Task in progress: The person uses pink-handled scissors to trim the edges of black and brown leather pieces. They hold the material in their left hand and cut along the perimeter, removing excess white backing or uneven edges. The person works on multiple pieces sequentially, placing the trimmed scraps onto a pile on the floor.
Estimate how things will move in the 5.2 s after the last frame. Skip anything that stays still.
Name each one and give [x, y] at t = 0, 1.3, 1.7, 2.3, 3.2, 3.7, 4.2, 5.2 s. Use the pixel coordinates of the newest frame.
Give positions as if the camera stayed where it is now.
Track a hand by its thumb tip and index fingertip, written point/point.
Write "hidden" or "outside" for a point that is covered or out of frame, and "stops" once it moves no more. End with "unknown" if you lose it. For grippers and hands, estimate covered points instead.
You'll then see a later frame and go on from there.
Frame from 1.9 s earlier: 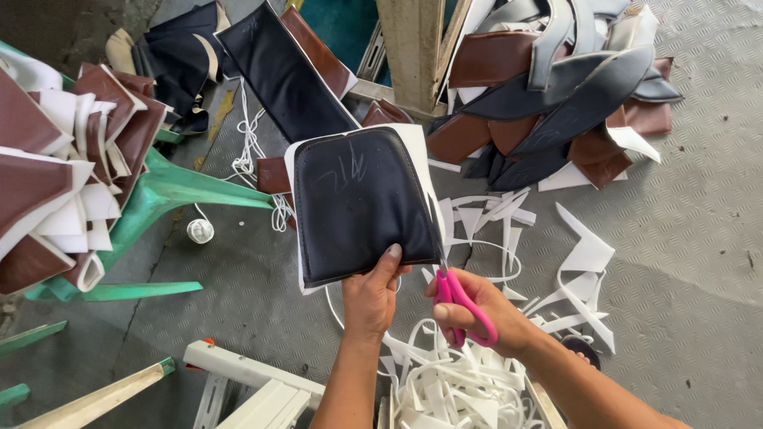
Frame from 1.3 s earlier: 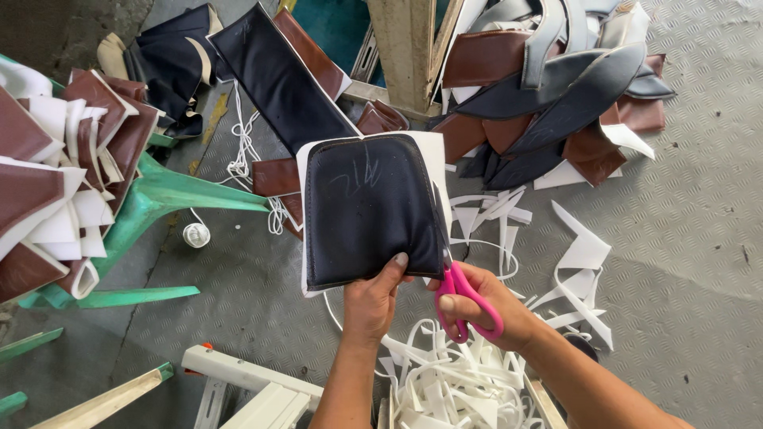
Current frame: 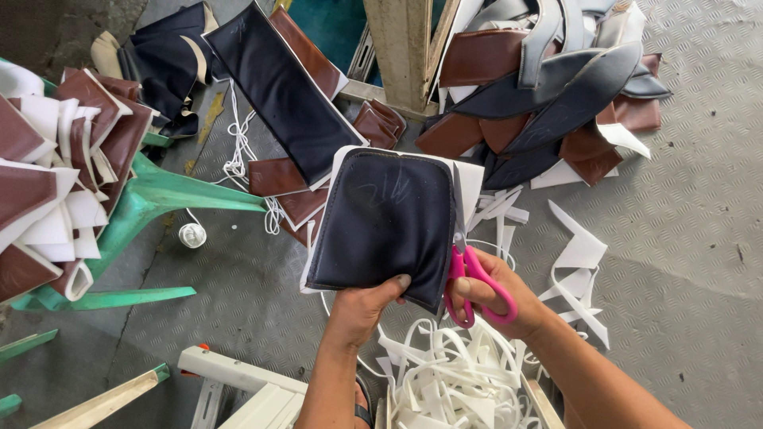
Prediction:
square black leather piece: [385, 224] [388, 227] [376, 225] [356, 232] [351, 240] [353, 237] [362, 245] [371, 252]
left hand: [404, 280]/[404, 275] [397, 268]/[385, 237] [382, 263]/[364, 232] [358, 267]/[344, 238] [349, 273]/[336, 241] [341, 260]/[338, 241] [350, 266]/[347, 245] [360, 271]/[356, 249]
right hand: [459, 282]/[449, 277] [466, 282]/[444, 264] [468, 288]/[446, 273] [472, 304]/[445, 294] [487, 313]/[454, 302] [485, 315]/[454, 299] [478, 320]/[448, 298] [464, 307]/[452, 291]

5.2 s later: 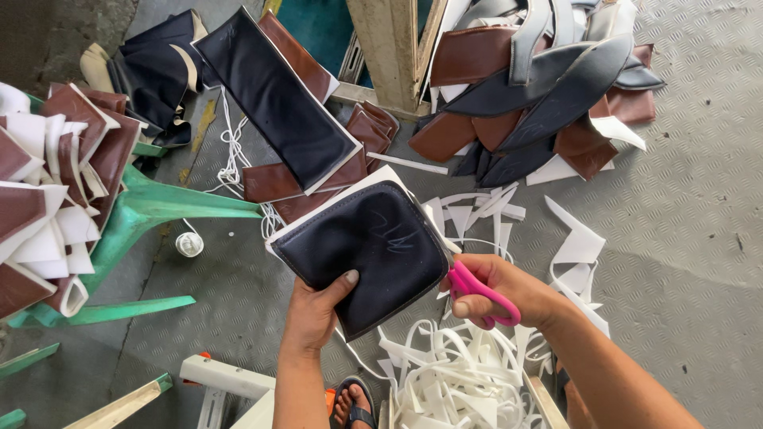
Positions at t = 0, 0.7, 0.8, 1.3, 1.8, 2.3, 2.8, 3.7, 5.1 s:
pink-handled scissors: [457, 271] [457, 266] [458, 265] [459, 267] [455, 265] [459, 260] [431, 274] [442, 266] [445, 269]
square black leather piece: [364, 255] [368, 263] [370, 264] [374, 272] [373, 273] [356, 233] [345, 216] [348, 218] [360, 231]
left hand: [353, 275]/[348, 252] [357, 283]/[353, 254] [358, 285]/[355, 256] [360, 288]/[359, 261] [357, 288]/[357, 263] [262, 263]/[303, 235] [357, 251]/[348, 232] [368, 259]/[348, 234] [365, 269]/[353, 238]
right hand: [455, 309]/[445, 292] [465, 308]/[449, 293] [468, 311]/[445, 292] [466, 312]/[436, 290] [460, 305]/[448, 292] [451, 301]/[451, 285] [425, 312]/[416, 292] [448, 301]/[422, 284] [450, 307]/[436, 293]

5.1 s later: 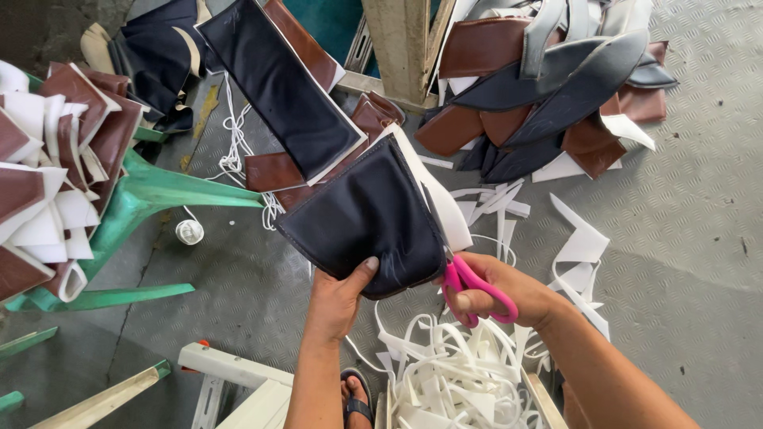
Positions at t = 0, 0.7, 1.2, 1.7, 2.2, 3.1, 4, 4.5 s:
pink-handled scissors: [454, 263] [460, 255] [466, 252] [470, 245] [474, 237] [451, 313] [457, 294] [457, 287]
square black leather piece: [367, 222] [382, 229] [389, 234] [395, 243] [400, 248] [325, 244] [331, 236] [340, 236]
left hand: [371, 260]/[360, 229] [381, 268]/[378, 240] [389, 272]/[385, 245] [391, 278]/[387, 247] [389, 280]/[390, 251] [270, 259]/[288, 236] [282, 251]/[285, 228] [293, 250]/[294, 227]
right hand: [459, 303]/[443, 288] [458, 289]/[453, 278] [465, 288]/[446, 274] [459, 279]/[450, 264] [463, 267]/[456, 255] [478, 362]/[451, 340] [477, 339]/[448, 316] [468, 327]/[446, 307]

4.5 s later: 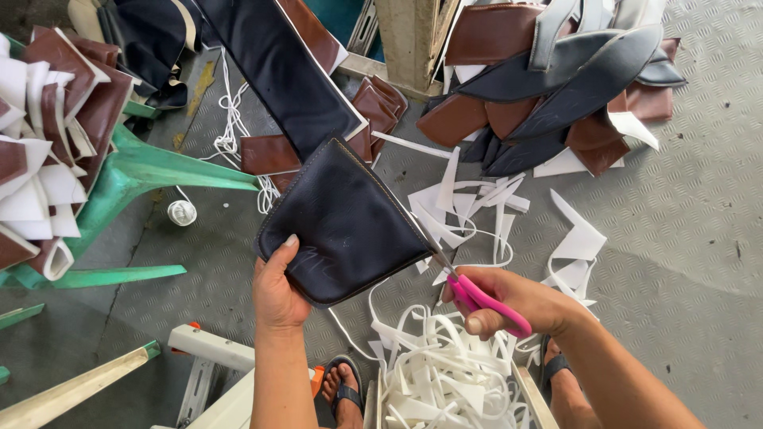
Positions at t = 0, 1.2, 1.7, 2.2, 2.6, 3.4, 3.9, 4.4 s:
pink-handled scissors: [460, 284] [481, 289] [483, 306] [476, 319] [482, 318] [478, 314] stops
square black leather piece: [341, 226] [360, 248] [382, 308] [375, 310] [376, 310] [375, 307] [388, 305] [402, 312]
left hand: [291, 239]/[293, 216] [277, 266]/[292, 230] [358, 281]/[366, 255] [365, 282]/[377, 266] [368, 281]/[377, 265] [370, 278]/[380, 264] [380, 281]/[387, 274] [397, 289]/[404, 279]
right hand: [472, 326]/[448, 304] [490, 336]/[476, 312] [493, 349]/[482, 326] [492, 366]/[469, 338] [494, 364]/[476, 336] [483, 357]/[476, 332] [484, 358]/[476, 332] [478, 355]/[474, 332]

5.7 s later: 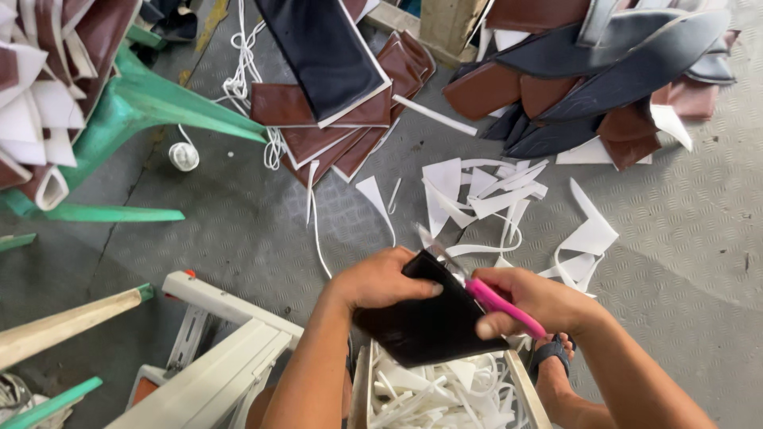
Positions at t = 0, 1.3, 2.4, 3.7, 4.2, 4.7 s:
pink-handled scissors: [477, 287] hidden hidden [536, 322] [495, 346] [495, 342]
square black leather piece: [429, 315] hidden [636, 11] stops
long black leather panel: [322, 50] [322, 50] [268, 77] [659, 328] [410, 201] [373, 160]
stack of brown leather pieces: [337, 131] [337, 131] [380, 238] [454, 321] stops
left hand: [435, 291]/[436, 281] [348, 155]/[352, 114] [368, 226]/[334, 232] [451, 225]/[446, 202] [415, 216]/[398, 185] [407, 209]/[393, 182]
right hand: [480, 335]/[471, 307] [595, 127]/[610, 114] [526, 256]/[522, 239] [510, 363]/[492, 328] [489, 419]/[460, 353] [507, 421]/[462, 355]

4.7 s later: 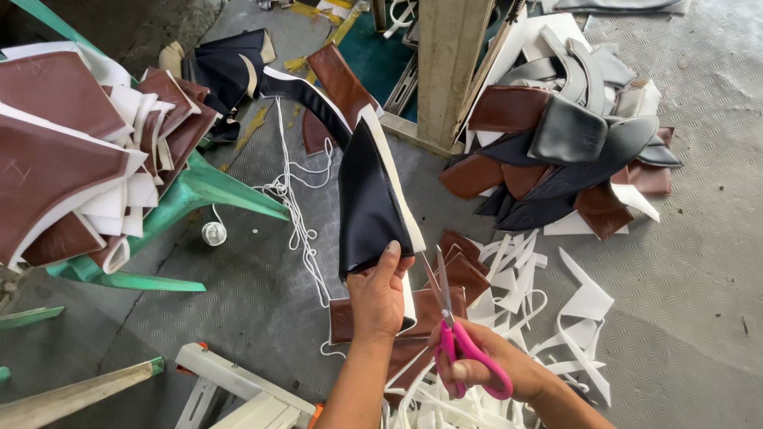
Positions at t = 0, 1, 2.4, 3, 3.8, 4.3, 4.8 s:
pink-handled scissors: [451, 329] [449, 311] [468, 290] [476, 282] [489, 275] [509, 269] [530, 268]
long black leather panel: [376, 203] [397, 211] [427, 221] [433, 228] [446, 238] [458, 250] [467, 262]
left hand: [393, 248]/[384, 232] [418, 258]/[412, 245] [446, 277]/[441, 259] [452, 284]/[448, 263] [464, 301]/[467, 280] [469, 316]/[467, 305] [470, 326]/[463, 325]
right hand: [456, 369]/[432, 349] [441, 338]/[432, 327] [456, 309]/[446, 301] [461, 301]/[457, 294] [471, 293]/[476, 293] [492, 287]/[493, 285] [516, 287]/[512, 282]

